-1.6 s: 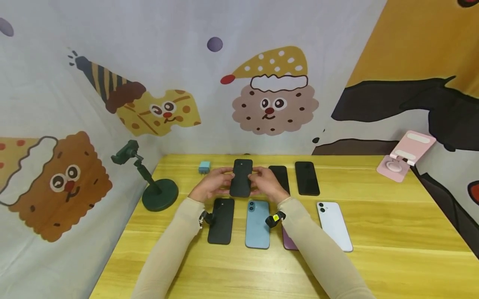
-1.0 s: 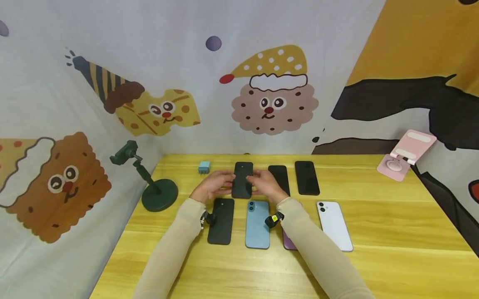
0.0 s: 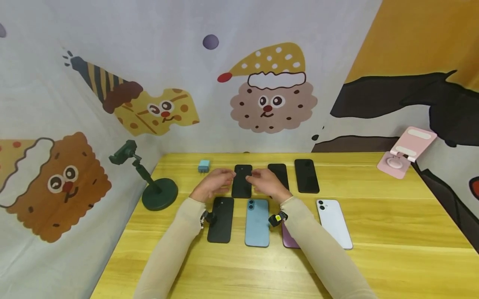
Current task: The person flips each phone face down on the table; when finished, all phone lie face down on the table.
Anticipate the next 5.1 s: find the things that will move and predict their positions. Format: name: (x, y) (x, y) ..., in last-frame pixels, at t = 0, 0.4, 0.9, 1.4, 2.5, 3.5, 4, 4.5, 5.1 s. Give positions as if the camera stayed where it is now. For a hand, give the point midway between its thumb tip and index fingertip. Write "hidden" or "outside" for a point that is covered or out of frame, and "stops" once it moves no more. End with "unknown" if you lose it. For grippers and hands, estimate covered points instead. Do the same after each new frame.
left hand: (236, 173) (246, 169) (264, 172) (271, 175) (271, 177) (276, 174) (269, 170) (269, 171) (268, 174)
right hand: (251, 174) (259, 170) (275, 165) (285, 168) (282, 174) (272, 170) (281, 165) (281, 165) (280, 170)

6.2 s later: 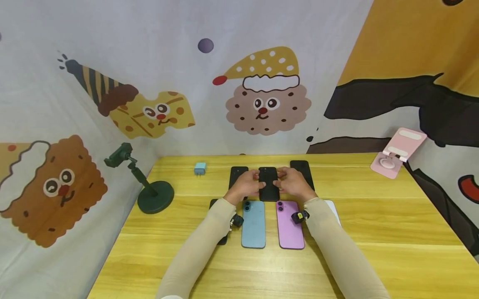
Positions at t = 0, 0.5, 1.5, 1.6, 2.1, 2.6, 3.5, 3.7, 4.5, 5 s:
left hand: (264, 177) (270, 174) (291, 174) (293, 175) (297, 176) (300, 177) (298, 175) (302, 176) (309, 179) (296, 172)
right hand: (277, 177) (281, 173) (309, 170) (310, 171) (310, 173) (309, 174) (304, 174) (304, 172) (312, 166) (312, 163)

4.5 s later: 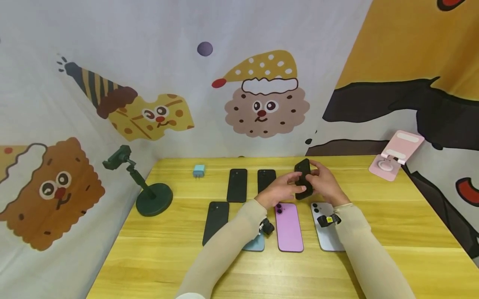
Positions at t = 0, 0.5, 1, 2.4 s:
left hand: (308, 182) (295, 174) (294, 176) (294, 179)
right hand: (310, 168) (310, 165) (309, 170) (308, 179)

